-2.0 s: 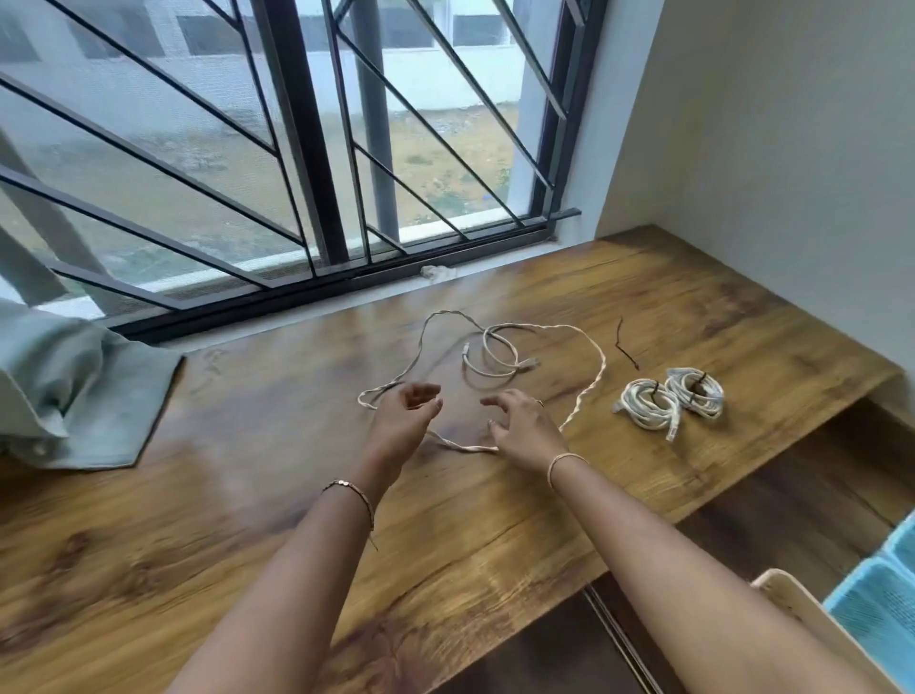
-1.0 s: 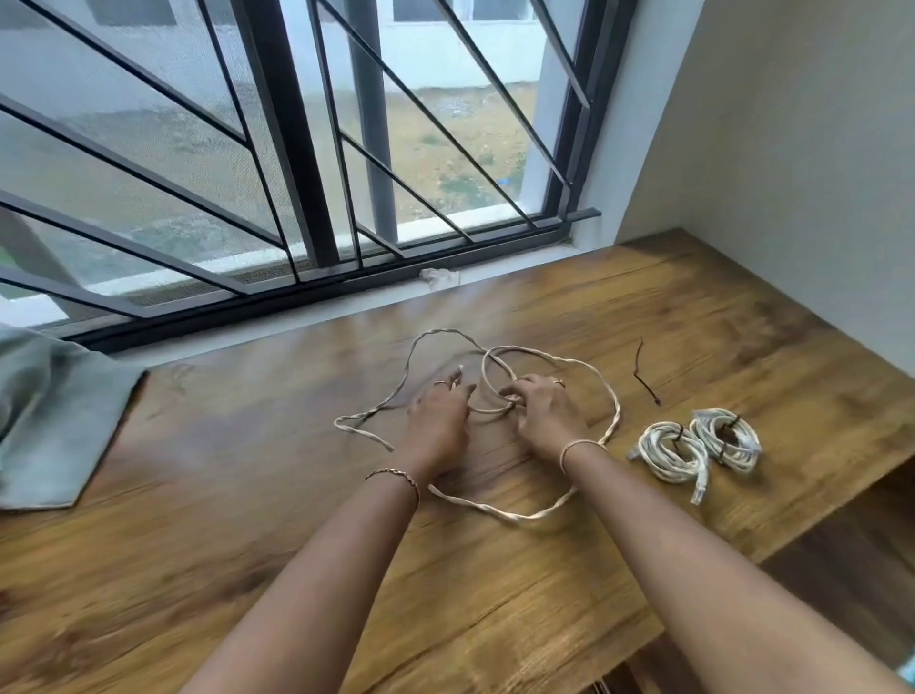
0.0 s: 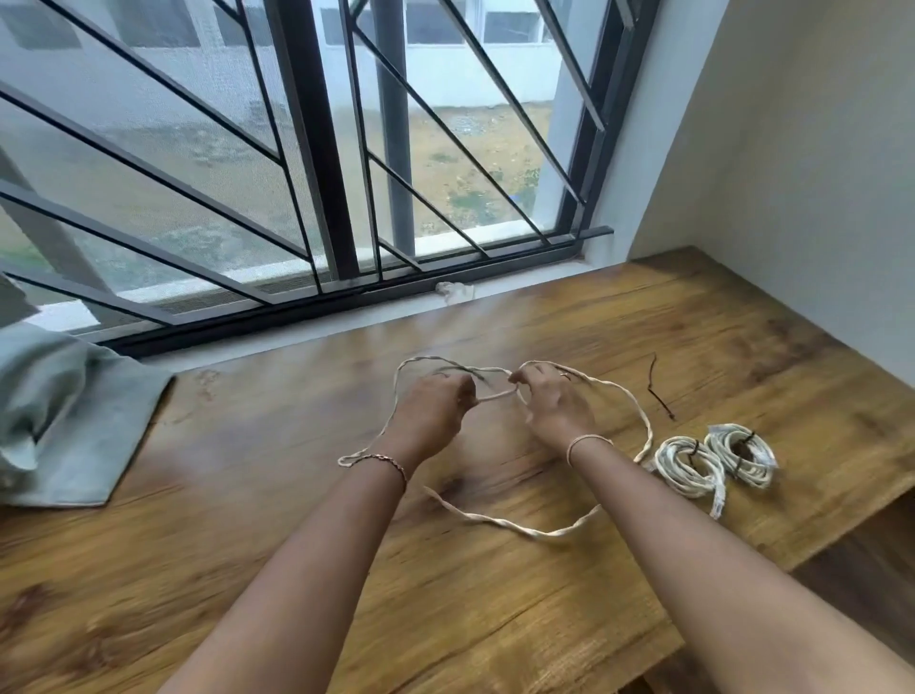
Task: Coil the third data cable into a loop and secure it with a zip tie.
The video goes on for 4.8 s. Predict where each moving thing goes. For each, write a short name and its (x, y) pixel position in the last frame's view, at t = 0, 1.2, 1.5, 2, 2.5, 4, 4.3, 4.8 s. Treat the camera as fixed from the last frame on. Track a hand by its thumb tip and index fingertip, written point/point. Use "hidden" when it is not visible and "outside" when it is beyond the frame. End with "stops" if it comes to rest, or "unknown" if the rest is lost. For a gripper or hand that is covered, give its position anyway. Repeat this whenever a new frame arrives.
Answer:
white data cable: (495, 398) (356, 558) (307, 495) (88, 483) (269, 431) (280, 451) (265, 450) (90, 428)
left hand: (474, 396)/(471, 397) (112, 345)/(159, 328) (52, 379)/(87, 363) (76, 400)/(118, 397) (76, 400)/(147, 395) (98, 399)/(176, 410) (70, 380)/(161, 400) (17, 362)/(92, 361)
right hand: (525, 396)/(509, 381) (177, 452)/(169, 468) (123, 510)/(142, 508) (118, 475)/(127, 483) (106, 392)/(102, 390) (106, 384)/(120, 381) (116, 376)/(124, 387) (144, 474)/(142, 487)

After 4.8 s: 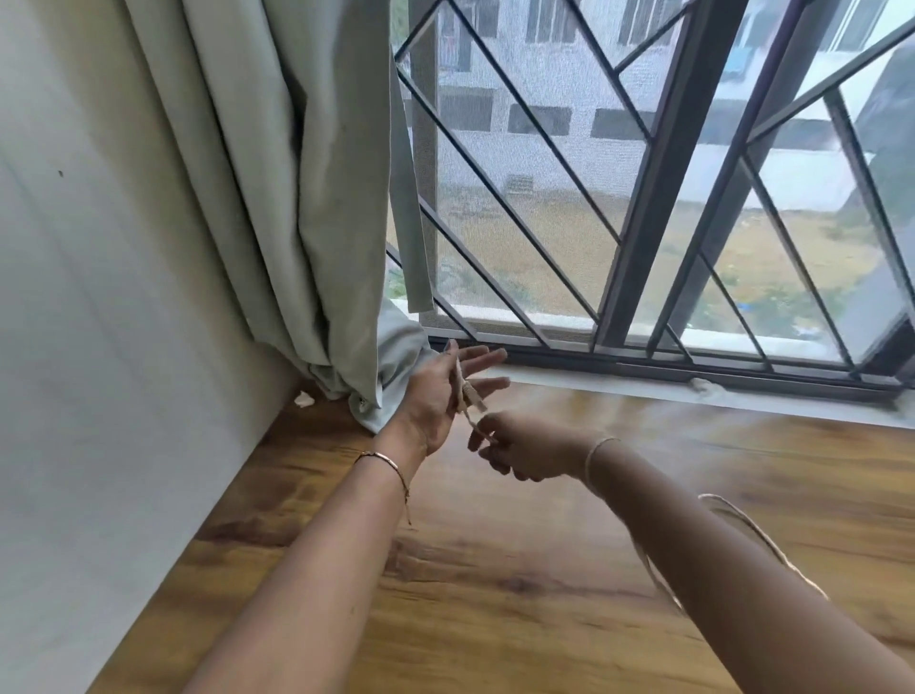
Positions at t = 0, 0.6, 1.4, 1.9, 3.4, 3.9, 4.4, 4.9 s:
white data cable: (469, 401) (487, 411) (479, 408) (474, 418) (480, 395) (465, 402) (462, 390) (480, 413)
left hand: (454, 342)/(488, 356) (478, 355)/(521, 393) (436, 357)/(507, 377) (453, 362)/(502, 395) (443, 346)/(508, 367) (437, 349)/(489, 378) (429, 339)/(488, 369) (461, 349)/(517, 410)
right hand: (485, 448)/(476, 456) (499, 359)/(506, 362) (486, 445)/(486, 453) (494, 463)/(496, 476) (483, 451)/(477, 461) (502, 443)/(507, 461) (510, 471)/(517, 472) (499, 375)/(495, 372)

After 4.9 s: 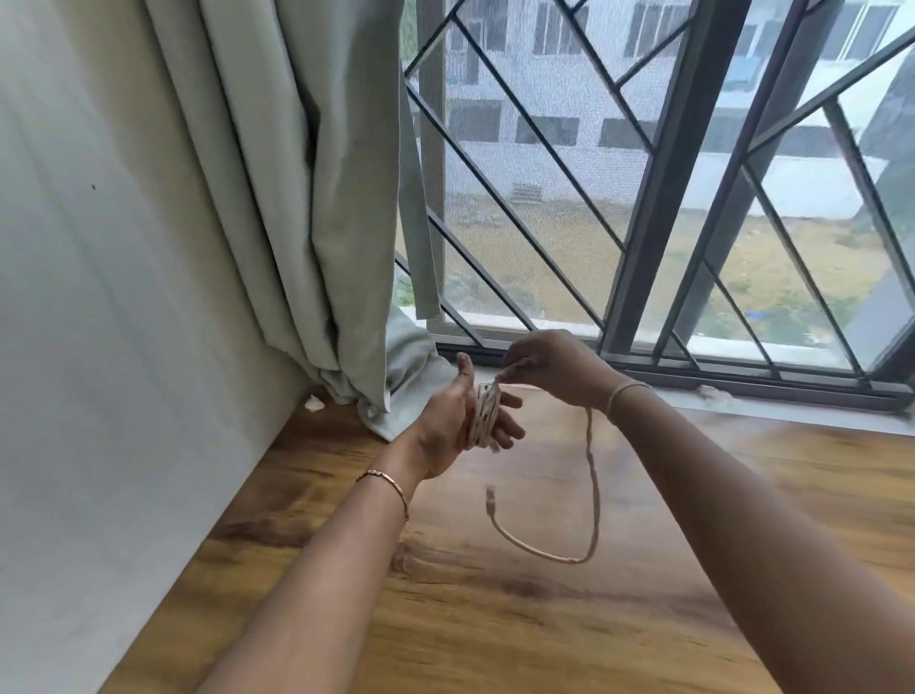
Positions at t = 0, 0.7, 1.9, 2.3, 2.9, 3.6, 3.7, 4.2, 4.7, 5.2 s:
white data cable: (485, 415) (468, 392) (488, 420) (494, 426) (472, 401) (440, 407) (439, 411) (479, 426) (489, 435) (495, 433)
left hand: (466, 352)/(521, 413) (429, 346)/(494, 365) (468, 369)/(524, 428) (470, 357)/(532, 411) (427, 347)/(496, 372) (400, 361)/(476, 377) (404, 365)/(474, 390) (447, 364)/(524, 426) (464, 362)/(524, 434) (471, 349)/(497, 403)
right hand: (503, 378)/(500, 375) (502, 445)/(484, 443) (496, 363)/(497, 377) (510, 377)/(515, 375) (503, 393)/(501, 420) (473, 481)/(463, 476) (473, 469)/(456, 460) (477, 405)/(488, 407) (490, 398)/(488, 403) (496, 383)/(497, 393)

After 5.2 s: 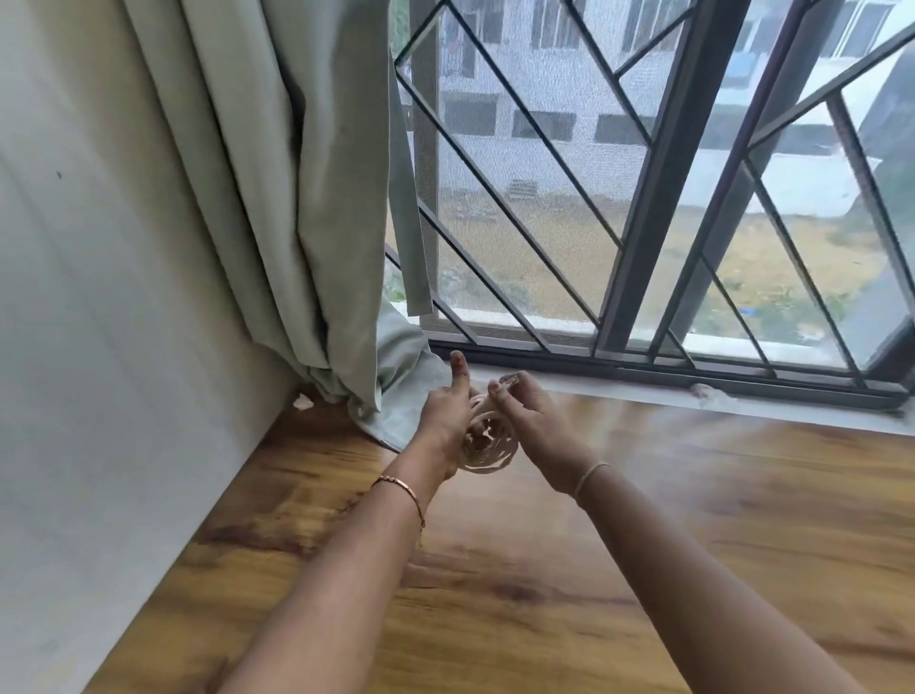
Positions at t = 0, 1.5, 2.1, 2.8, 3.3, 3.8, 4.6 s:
white data cable: (488, 435) (539, 437) (664, 533) outside outside outside (879, 542)
left hand: (463, 348)/(491, 404) (527, 407)/(533, 402) (665, 480)/(677, 500) (911, 577)/outside outside outside (865, 508)/(877, 515)
right hand: (489, 383)/(490, 393) (573, 409)/(567, 419) (677, 509)/(695, 509) outside outside outside outside

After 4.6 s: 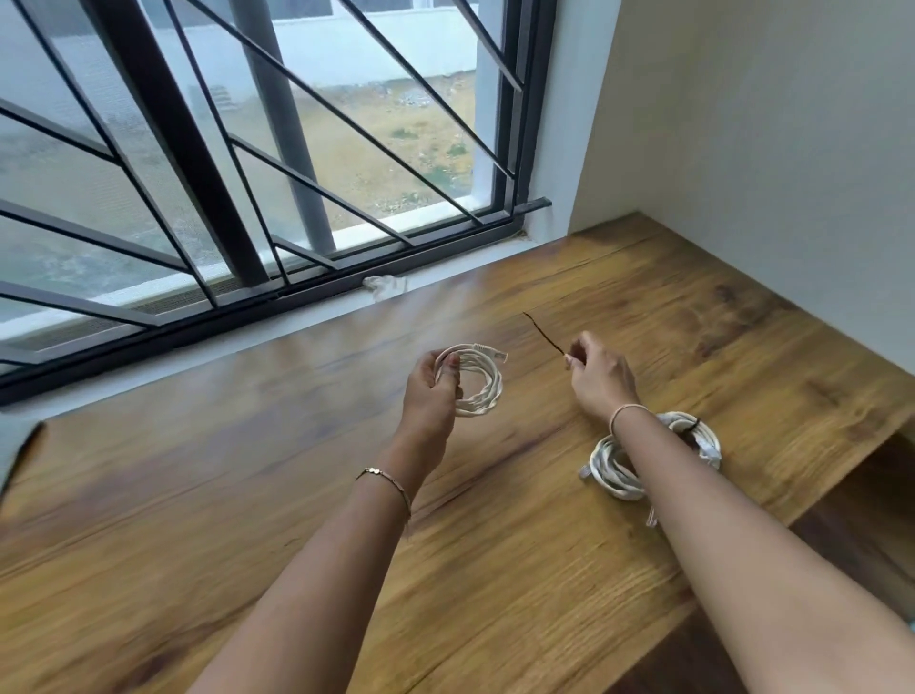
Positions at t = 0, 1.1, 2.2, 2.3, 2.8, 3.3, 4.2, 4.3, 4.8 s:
white data cable: (470, 379) (228, 452) (13, 540) (11, 541) (10, 541) (25, 534) (43, 552) (54, 543) (59, 540)
black zip tie: (548, 338) (256, 434) (62, 525) (49, 518) (52, 487) (55, 457) (35, 477) (53, 466) (83, 447)
left hand: (455, 354)/(462, 357) (196, 424)/(204, 412) outside outside outside outside outside outside outside/(15, 472)
right hand: (571, 354)/(572, 355) (234, 450)/(231, 447) outside outside (16, 574)/(5, 595) (15, 553)/(6, 567) outside outside outside

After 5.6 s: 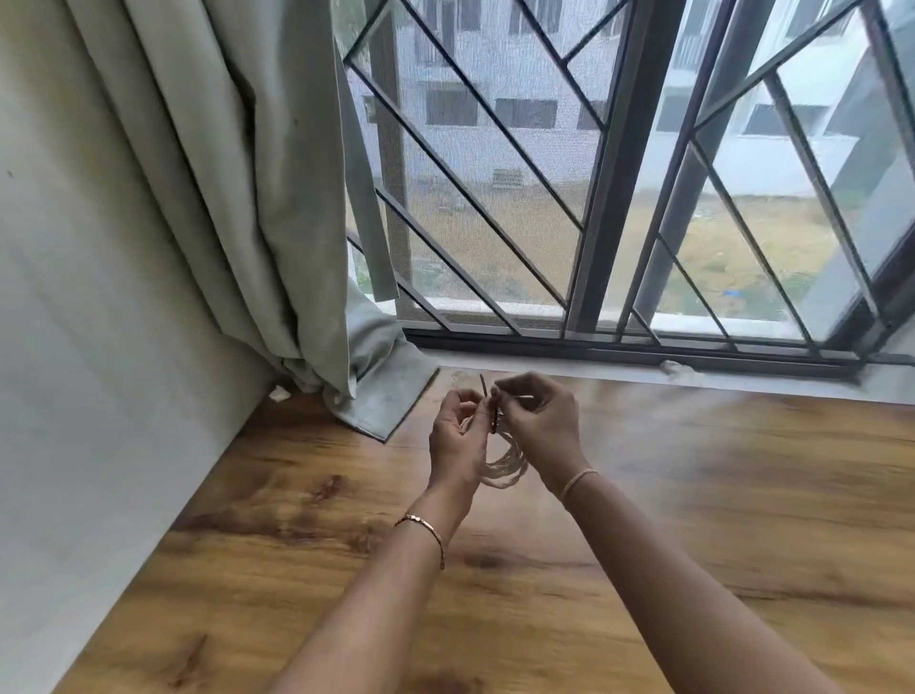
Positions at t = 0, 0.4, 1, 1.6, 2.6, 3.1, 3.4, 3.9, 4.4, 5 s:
white data cable: (499, 451) (489, 442) (481, 441) (489, 442) (491, 452) (486, 454) stops
black zip tie: (490, 405) (483, 399) (476, 399) (490, 405) (493, 417) (493, 420) (493, 418) (486, 418) (485, 422) (491, 423)
left hand: (491, 395)/(489, 399) (472, 393)/(471, 385) (460, 396)/(469, 388) (467, 405)/(481, 392) (483, 399)/(483, 399) (483, 403)/(483, 403) stops
right hand: (496, 396)/(495, 391) (489, 383)/(489, 377) (483, 389)/(476, 382) (499, 390)/(491, 381) (499, 402)/(488, 391) (492, 402)/(488, 396) (494, 396)/(489, 391) (487, 399)/(484, 394) (480, 407)/(484, 399) (487, 405)/(486, 397)

